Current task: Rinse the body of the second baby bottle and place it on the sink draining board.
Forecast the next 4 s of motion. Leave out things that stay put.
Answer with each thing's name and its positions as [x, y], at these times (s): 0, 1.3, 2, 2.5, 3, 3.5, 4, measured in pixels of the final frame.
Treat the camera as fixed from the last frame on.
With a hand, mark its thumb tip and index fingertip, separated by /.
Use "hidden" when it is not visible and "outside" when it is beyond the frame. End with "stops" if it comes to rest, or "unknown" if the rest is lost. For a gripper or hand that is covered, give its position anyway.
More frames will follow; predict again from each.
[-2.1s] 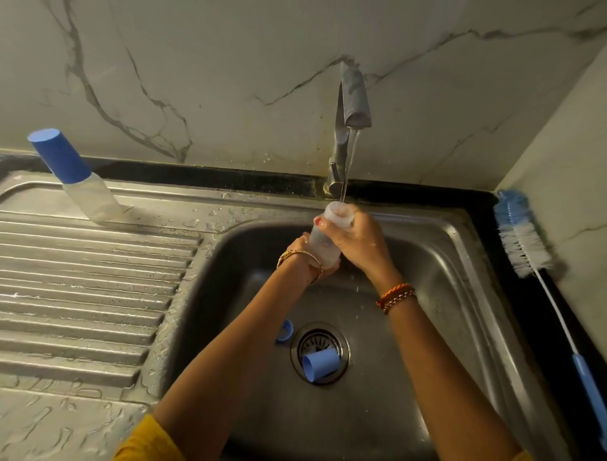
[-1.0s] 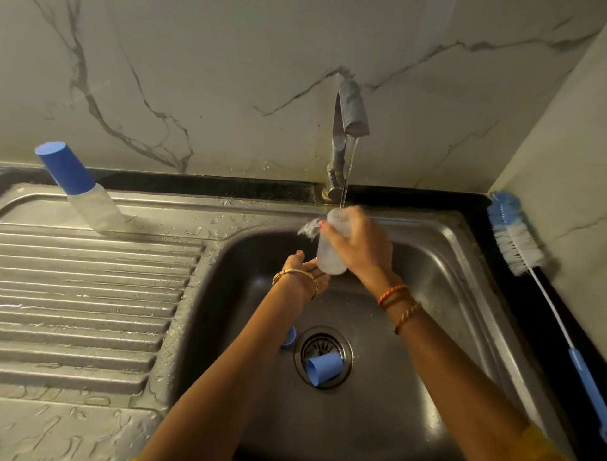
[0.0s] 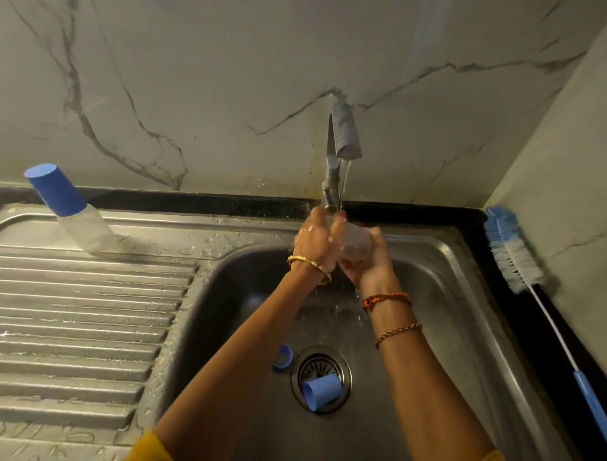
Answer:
clear baby bottle body: [349, 241] [318, 261] [349, 264] [339, 253] [324, 255] [328, 269] [325, 265]
left hand: [339, 210]/[326, 208] [290, 263]/[300, 272] [369, 250]/[355, 224] [312, 228]/[319, 247] [298, 231]/[300, 246] [298, 262]/[308, 273] [307, 259]/[313, 269]
right hand: [360, 226]/[345, 234] [309, 238]/[326, 222] [352, 271]/[337, 268] unknown

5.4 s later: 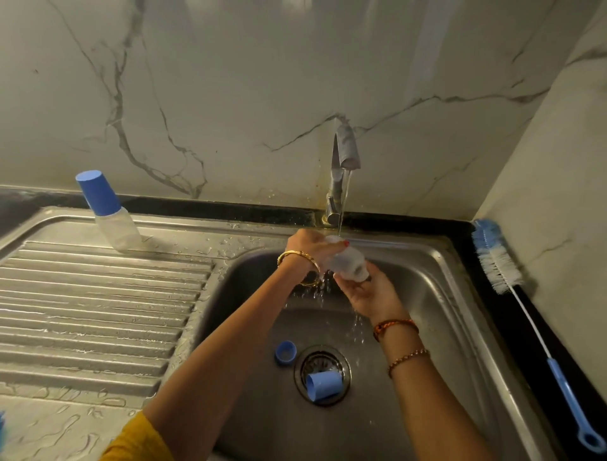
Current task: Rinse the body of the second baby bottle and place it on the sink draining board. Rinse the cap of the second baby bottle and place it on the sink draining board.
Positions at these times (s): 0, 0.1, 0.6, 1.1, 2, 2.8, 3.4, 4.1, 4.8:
clear baby bottle body: [346, 260] [331, 258] [327, 258] [345, 262] [330, 304] outside outside outside outside
left hand: [346, 242]/[328, 236] [324, 242]/[310, 241] [311, 264]/[320, 268] [341, 249]/[321, 239] [351, 307]/[328, 271] outside outside outside [122, 313]/[138, 302]
right hand: [355, 260]/[348, 262] [349, 252]/[342, 255] [328, 238]/[345, 224] [361, 266]/[355, 267] [342, 306]/[333, 311] outside/[24, 305] outside outside [185, 296]/[182, 293]

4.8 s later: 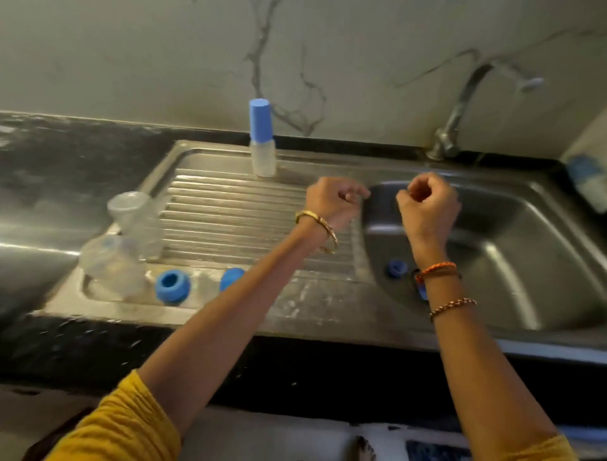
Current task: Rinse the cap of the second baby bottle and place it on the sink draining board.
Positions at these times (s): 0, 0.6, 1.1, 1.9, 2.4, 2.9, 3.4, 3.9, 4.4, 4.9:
blue screw ring cap: [396, 269] [396, 269] [404, 266] [446, 199] [449, 190] [445, 200] [451, 197] [464, 198] [456, 188] [470, 177]
left hand: [355, 204]/[364, 196] [399, 257]/[393, 254] [396, 256]/[389, 258] [441, 183]/[449, 197] [439, 181]/[451, 189] [437, 184]/[447, 196] [441, 185]/[452, 195] [453, 194]/[468, 199] [456, 177]/[453, 183] [472, 180]/[470, 173]
right hand: [404, 191]/[404, 188] [428, 268]/[412, 258] [412, 262]/[409, 265] [456, 204]/[449, 205] [456, 194]/[450, 192] [461, 203]/[450, 202] [462, 200]/[454, 201] [479, 197]/[468, 199] [470, 180]/[456, 185] [471, 168]/[466, 171]

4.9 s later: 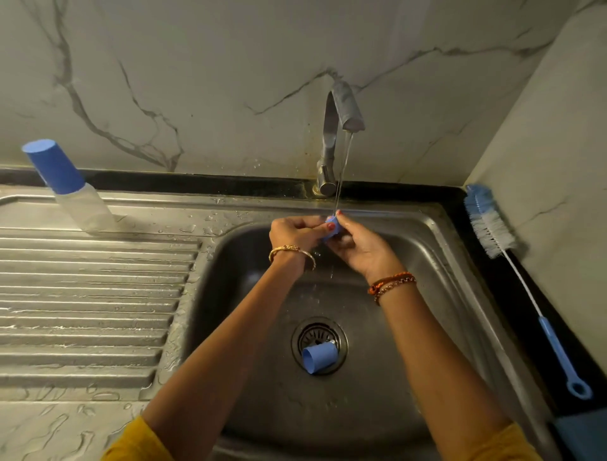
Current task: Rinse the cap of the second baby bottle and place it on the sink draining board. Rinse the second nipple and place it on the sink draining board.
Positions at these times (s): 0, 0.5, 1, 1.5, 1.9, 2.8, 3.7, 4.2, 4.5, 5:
blue screw ring cap: [332, 226] [337, 235] [334, 274] [315, 293] [139, 288] outside outside stops
left hand: [334, 230]/[326, 224] [323, 253]/[319, 241] [315, 304]/[317, 299] [281, 291]/[287, 279] [121, 272]/[129, 272] outside outside [214, 336]/[228, 329] [264, 336]/[268, 332] [239, 346]/[242, 334]
right hand: [333, 215]/[328, 219] [326, 229]/[324, 218] [330, 280]/[331, 265] [303, 303]/[311, 282] [121, 308]/[141, 266] outside outside [249, 325]/[251, 324] [297, 357]/[293, 352] [313, 346]/[304, 334]

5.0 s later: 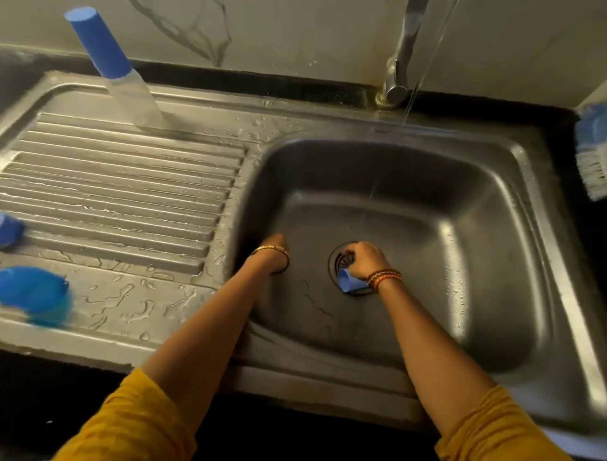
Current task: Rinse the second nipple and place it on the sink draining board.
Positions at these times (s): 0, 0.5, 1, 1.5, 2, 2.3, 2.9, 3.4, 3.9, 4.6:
clear silicone nipple: hidden hidden hidden [391, 142] [384, 150] [391, 150] hidden hidden [394, 128] [409, 128]
left hand: [279, 256]/[283, 247] [316, 258]/[326, 253] [327, 252]/[331, 248] [355, 166]/[357, 158] [367, 155]/[374, 152] [386, 141]/[383, 141] [386, 125]/[398, 130] [379, 108]/[380, 135] [388, 128]/[391, 132] [400, 119]/[391, 144]
right hand: [351, 268]/[343, 257] [344, 266]/[353, 265] [348, 252]/[350, 257] [393, 146]/[389, 150] [397, 140]/[394, 143] [392, 151]/[381, 161] [392, 126]/[386, 129] [393, 127]/[379, 135] [393, 132]/[405, 125] [414, 129]/[408, 141]

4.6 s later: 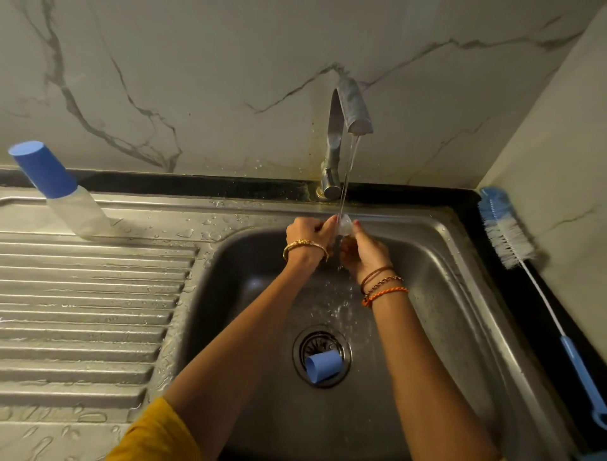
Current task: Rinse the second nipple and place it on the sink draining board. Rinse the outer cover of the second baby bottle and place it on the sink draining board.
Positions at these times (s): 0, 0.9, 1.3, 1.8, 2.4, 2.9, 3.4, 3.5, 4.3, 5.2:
clear silicone nipple: [344, 225] [351, 232] [336, 309] [202, 311] outside outside outside outside outside hidden
blue cup-shaped bottle cover: [323, 365] [323, 365] [323, 365] [323, 365] [323, 365] [323, 365] [323, 365] [323, 365] [320, 369] [330, 253]
left hand: [337, 215]/[333, 236] [312, 241]/[318, 240] [304, 312]/[307, 311] [189, 300]/[197, 294] outside outside outside [51, 308]/[66, 292] [308, 332]/[311, 327] [305, 254]/[308, 250]
right hand: [350, 222]/[347, 233] [342, 239]/[342, 218] [328, 331]/[334, 319] [188, 329]/[209, 294] outside outside [28, 316]/[18, 304] [98, 304]/[88, 291] [325, 376]/[316, 351] [317, 261]/[335, 243]

